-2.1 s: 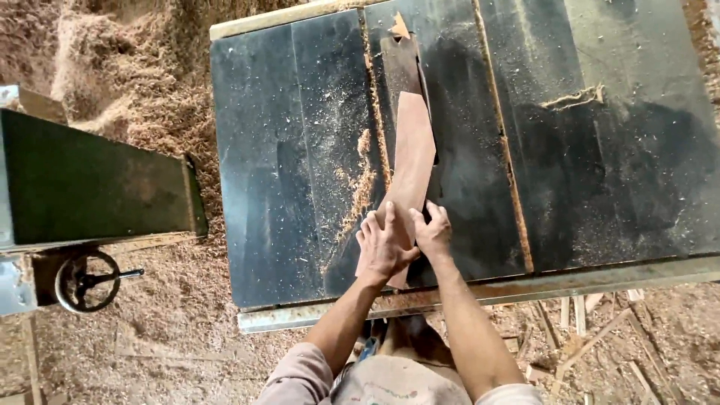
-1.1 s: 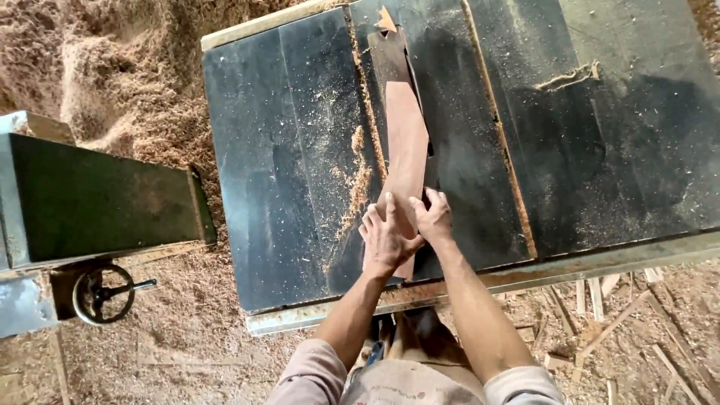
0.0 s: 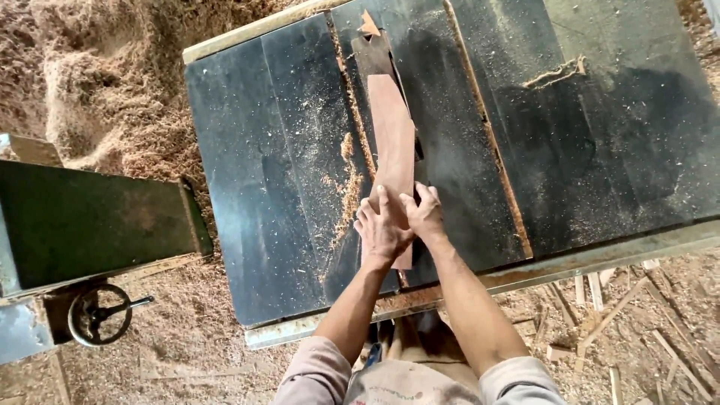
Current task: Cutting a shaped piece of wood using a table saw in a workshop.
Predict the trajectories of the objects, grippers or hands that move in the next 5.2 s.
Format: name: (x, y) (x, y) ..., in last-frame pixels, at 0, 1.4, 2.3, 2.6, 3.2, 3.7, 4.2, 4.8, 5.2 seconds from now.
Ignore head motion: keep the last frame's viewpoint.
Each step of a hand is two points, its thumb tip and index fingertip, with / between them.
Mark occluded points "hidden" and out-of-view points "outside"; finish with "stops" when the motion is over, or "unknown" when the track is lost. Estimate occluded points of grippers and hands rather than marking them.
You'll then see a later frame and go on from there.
curved reddish wooden piece: (395, 169) (395, 172) (396, 164) (401, 183) (398, 165) (395, 151) (386, 202) (463, 288) (507, 252)
left hand: (416, 230)/(379, 188) (418, 231)/(382, 190) (420, 225)/(382, 184) (423, 239)/(387, 201) (418, 216)/(386, 183) (415, 200)/(383, 168) (413, 256)/(368, 214) (453, 359)/(449, 311) (421, 279)/(414, 263)
right hand: (403, 195)/(415, 183) (405, 197)/(417, 186) (406, 189)/(418, 186) (412, 217)/(423, 211) (412, 200)/(421, 193) (409, 184)/(418, 178) (399, 228)/(411, 217) (455, 320)/(484, 266) (487, 287)/(521, 236)

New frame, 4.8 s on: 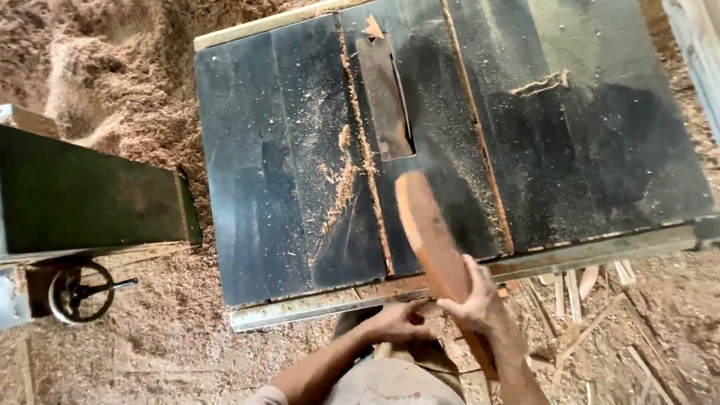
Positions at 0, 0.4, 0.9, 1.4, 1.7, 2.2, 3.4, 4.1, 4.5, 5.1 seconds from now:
curved reddish wooden piece: (447, 272) (489, 243) (506, 241) (525, 236) (528, 236) (524, 230) (479, 177) (482, 184) (479, 181) (477, 180)
left hand: (433, 333)/(431, 293) (407, 261)/(401, 249) (456, 193)/(434, 181) (437, 176)/(437, 173) (452, 178)/(444, 174) (430, 169)/(434, 186) (485, 207)/(462, 184) (487, 210)/(461, 188) (484, 208)/(460, 188) (481, 208)/(456, 188)
right hand: (437, 300)/(467, 254) (469, 277)/(503, 229) (498, 275)/(517, 230) (524, 267)/(534, 221) (529, 284)/(547, 223) (542, 277)/(549, 220) (492, 214)/(498, 166) (497, 222)/(503, 174) (492, 221)/(500, 173) (489, 220)/(497, 172)

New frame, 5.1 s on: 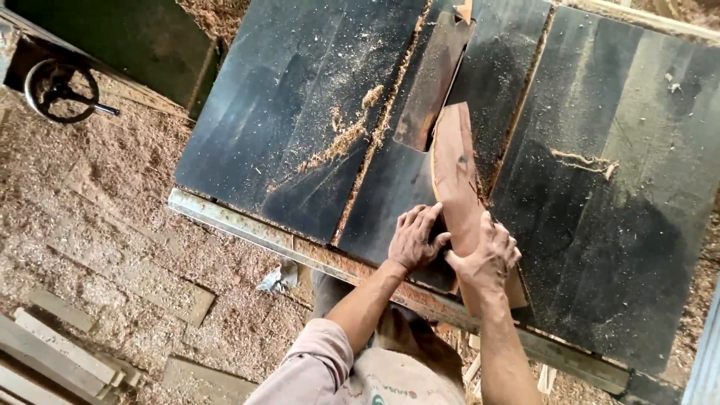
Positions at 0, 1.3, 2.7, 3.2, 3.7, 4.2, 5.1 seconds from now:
curved reddish wooden piece: (464, 209) (462, 207) (460, 198) (459, 180) (457, 171) (456, 176) (454, 170)
left hand: (450, 236)/(440, 204) (447, 232)/(442, 205) (445, 231)/(441, 205) (444, 231)/(440, 206) (441, 228)/(434, 203) (442, 228)/(434, 205) (436, 226)/(429, 203)
right hand: (449, 251)/(486, 213) (446, 249)/(485, 212) (443, 235)/(483, 201) (439, 219)/(483, 185) (436, 211)/(482, 177) (437, 233)/(480, 203) (432, 228)/(476, 197)

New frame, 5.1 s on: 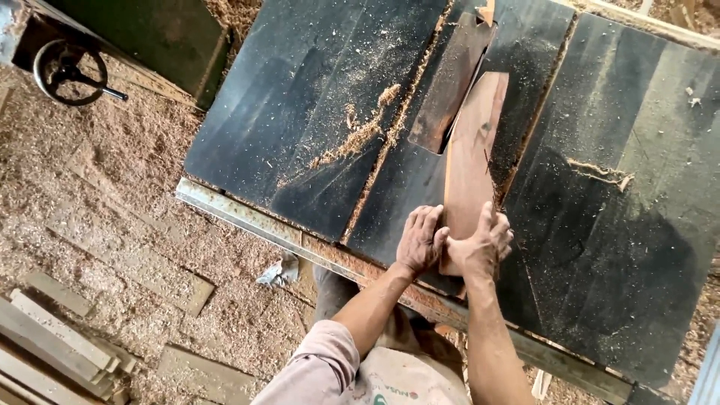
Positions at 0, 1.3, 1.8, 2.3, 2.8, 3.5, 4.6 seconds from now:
curved reddish wooden piece: (469, 174) (466, 160) (464, 163) (466, 143) (487, 160) (463, 312) (417, 295)
left hand: (448, 230)/(442, 206) (346, 186)/(331, 174) (344, 185)/(330, 174) (343, 184)/(329, 174) (346, 184)/(330, 172) (371, 266)/(373, 253) (323, 302)/(325, 301)
right hand: (444, 231)/(490, 202) (434, 216)/(484, 191) (429, 217)/(482, 193) (426, 191)/(481, 173) (444, 209)/(502, 191) (443, 375)/(437, 343) (367, 324)/(365, 333)

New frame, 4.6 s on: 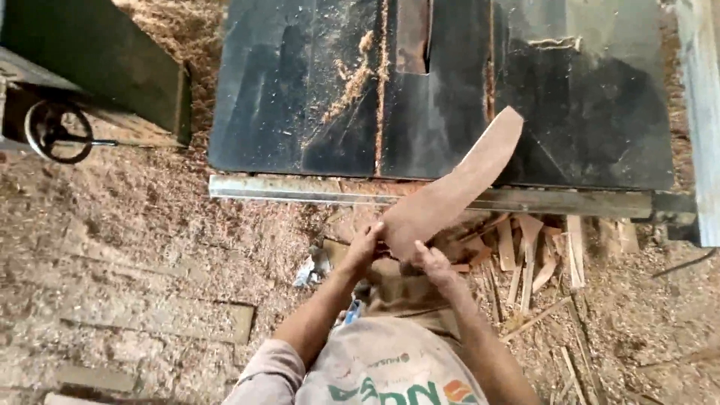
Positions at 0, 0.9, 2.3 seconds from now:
curved reddish wooden piece: (459, 189) (440, 175) (459, 161)
left hand: (385, 221)/(383, 228) (374, 168)/(356, 166) (441, 179)/(425, 166)
right hand: (424, 239)/(425, 252) (479, 192)/(472, 147) (470, 211)/(507, 177)

